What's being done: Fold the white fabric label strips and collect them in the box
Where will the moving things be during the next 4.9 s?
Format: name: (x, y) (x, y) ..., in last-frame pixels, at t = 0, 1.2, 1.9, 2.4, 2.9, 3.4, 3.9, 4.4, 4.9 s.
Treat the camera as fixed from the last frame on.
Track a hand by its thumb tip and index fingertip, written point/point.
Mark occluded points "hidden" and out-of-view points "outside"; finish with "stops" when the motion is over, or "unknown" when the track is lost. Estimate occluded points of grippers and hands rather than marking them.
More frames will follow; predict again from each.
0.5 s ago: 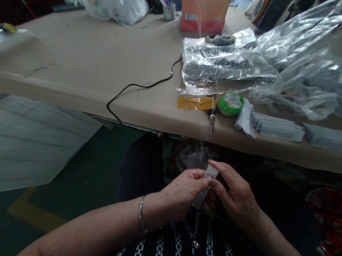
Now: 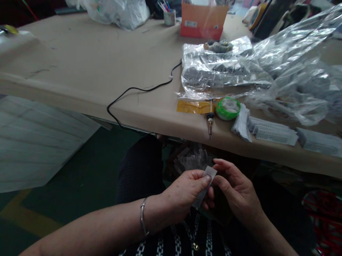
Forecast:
white fabric label strips: (205, 186) (207, 150) (208, 146) (208, 144) hidden hidden hidden hidden hidden
white fabric label strip: hidden hidden hidden hidden hidden (245, 129) (248, 157) (233, 168) (240, 174)
white fabric label strip: hidden hidden hidden hidden hidden hidden hidden (272, 137) (249, 164)
left hand: (215, 177)/(215, 190) (206, 145)/(208, 149) (207, 141)/(208, 146) (205, 140)/(208, 146) (192, 152)/(197, 154) (206, 166)/(206, 175) (251, 152)/(255, 161) (243, 160)/(243, 163) (251, 165)/(255, 169)
right hand: (216, 178)/(214, 163) (210, 145)/(211, 150) (212, 142)/(211, 144) (212, 144)/(211, 143) (234, 113)/(232, 107) (248, 147)/(247, 135) (253, 173)/(247, 171) (268, 150)/(267, 140) (257, 172)/(253, 170)

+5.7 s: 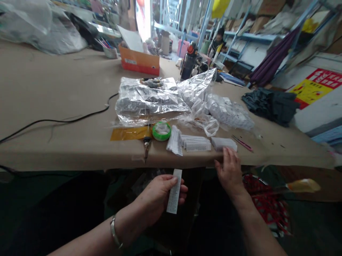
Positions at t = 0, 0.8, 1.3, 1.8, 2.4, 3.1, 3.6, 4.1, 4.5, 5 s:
white fabric label strip: (174, 191) (169, 197) (166, 201) (165, 208) (160, 237) outside (144, 234) (139, 194) (142, 177) (144, 173)
white fabric label strip: (225, 146) (171, 195) (167, 200) (167, 207) hidden hidden hidden hidden hidden hidden
left hand: (179, 178)/(182, 183) (178, 187)/(177, 190) (170, 187)/(170, 194) (171, 192)/(176, 198) (174, 217)/(172, 237) (161, 232)/(163, 248) (154, 216)/(153, 241) (140, 192)/(147, 194) (140, 173)/(145, 177) (140, 170)/(145, 175)
right hand: (214, 161)/(221, 148) (175, 207)/(167, 208) (171, 214)/(164, 215) (179, 205)/(177, 191) (171, 227)/(163, 213) (160, 239)/(155, 220) (151, 215)/(156, 216) (141, 188)/(145, 192) (144, 175)/(147, 177) (148, 170)/(149, 172)

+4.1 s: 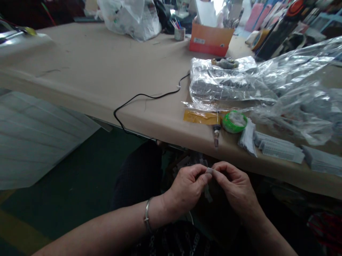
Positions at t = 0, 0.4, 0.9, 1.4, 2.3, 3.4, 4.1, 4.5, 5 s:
white fabric label strip: (208, 176) (212, 161) (215, 158) (215, 156) hidden hidden hidden hidden hidden
white fabric label strip: hidden hidden hidden hidden (254, 143) (241, 191) (246, 193) (242, 190) (241, 195)
white fabric label strip: hidden hidden hidden hidden hidden (278, 160) (248, 190) (242, 190) (241, 195)
left hand: (212, 176)/(215, 179) (212, 157)/(214, 162) (213, 154)/(214, 160) (213, 151)/(214, 158) (208, 173)/(209, 177) (252, 180)/(254, 185) (261, 178)/(262, 186) (254, 179)/(255, 182) (251, 183)/(253, 186)
right hand: (213, 172)/(214, 176) (215, 160)/(215, 163) (218, 157)/(218, 159) (219, 154)/(218, 156) (258, 161)/(255, 153) (281, 170)/(276, 166) (256, 203)/(246, 201) (287, 187)/(297, 173) (331, 182)/(327, 177)

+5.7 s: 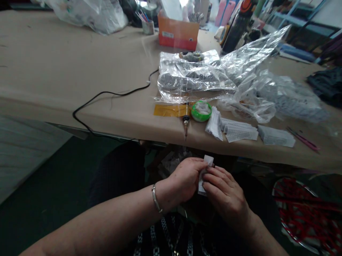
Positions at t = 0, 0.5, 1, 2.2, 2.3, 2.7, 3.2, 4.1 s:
white fabric label strip: (205, 176) (204, 175) (206, 195) (191, 187) (190, 186) (187, 172) (183, 154) (185, 147)
white fabric label strip: (205, 174) (203, 175) (205, 195) hidden hidden hidden hidden hidden
left hand: (214, 166)/(212, 169) (213, 165)/(213, 169) (218, 181)/(221, 195) (202, 173)/(203, 183) (200, 172)/(202, 182) (193, 165)/(193, 179) (183, 150)/(187, 153) (181, 142)/(185, 147)
right hand: (209, 188)/(202, 187) (208, 192)/(202, 185) (217, 193)/(204, 175) (202, 179)/(199, 163) (202, 173)/(201, 162) (193, 165)/(193, 167) (186, 149)/(188, 152) (188, 142)/(188, 145)

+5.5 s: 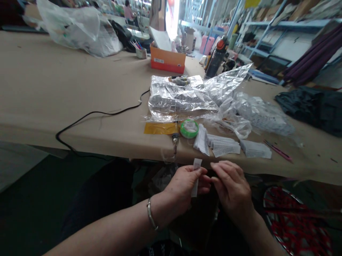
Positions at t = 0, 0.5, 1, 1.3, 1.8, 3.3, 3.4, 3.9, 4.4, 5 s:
white fabric label strip: (196, 178) (197, 183) (199, 187) (199, 185) (199, 188) (196, 202) (198, 208) (196, 216) (191, 210) (186, 203)
white fabric label strip: (226, 149) (225, 157) (201, 186) (200, 185) (201, 188) hidden hidden hidden hidden hidden
white fabric label strip: hidden hidden hidden (260, 152) (260, 155) (194, 203) (196, 209) hidden hidden hidden
left hand: (206, 170)/(207, 173) (205, 174)/(208, 177) (208, 172)/(213, 180) (205, 175)/(208, 179) (205, 176)/(208, 183) (206, 189)/(209, 198) (208, 195)/(210, 207) (208, 204)/(208, 215) (203, 200)/(203, 210) (194, 191)/(197, 200)
right hand: (212, 177)/(210, 167) (226, 169)/(222, 166) (207, 197)/(201, 196) (215, 191)/(211, 181) (255, 165)/(252, 162) (209, 192)/(205, 180) (208, 201)/(198, 181) (207, 210)/(197, 198) (197, 200)/(193, 184) (194, 184)/(195, 186)

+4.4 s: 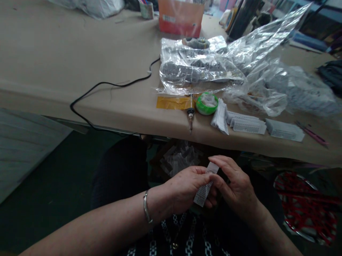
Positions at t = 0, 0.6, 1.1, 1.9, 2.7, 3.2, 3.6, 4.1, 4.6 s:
white fabric label strip: (206, 184) (200, 178) (193, 154) (189, 141) (185, 149) hidden hidden hidden hidden
white fabric label strip: hidden hidden hidden hidden hidden hidden (226, 124) (222, 150) (217, 160)
white fabric label strip: hidden hidden hidden hidden hidden hidden hidden (252, 125) (248, 132)
left hand: (222, 176)/(219, 185) (210, 167)/(212, 176) (197, 157)/(200, 162) (186, 138)/(190, 144) (183, 143)/(186, 148) (182, 152)/(185, 154) (200, 161)/(203, 165) (228, 147)/(229, 151) (224, 151)/(227, 155)
right hand: (213, 175)/(209, 161) (210, 161)/(210, 163) (197, 150)/(197, 154) (193, 137)/(192, 140) (203, 135)/(200, 128) (230, 118)/(231, 121) (230, 139)/(226, 133) (230, 163)/(228, 156) (249, 142)/(244, 138)

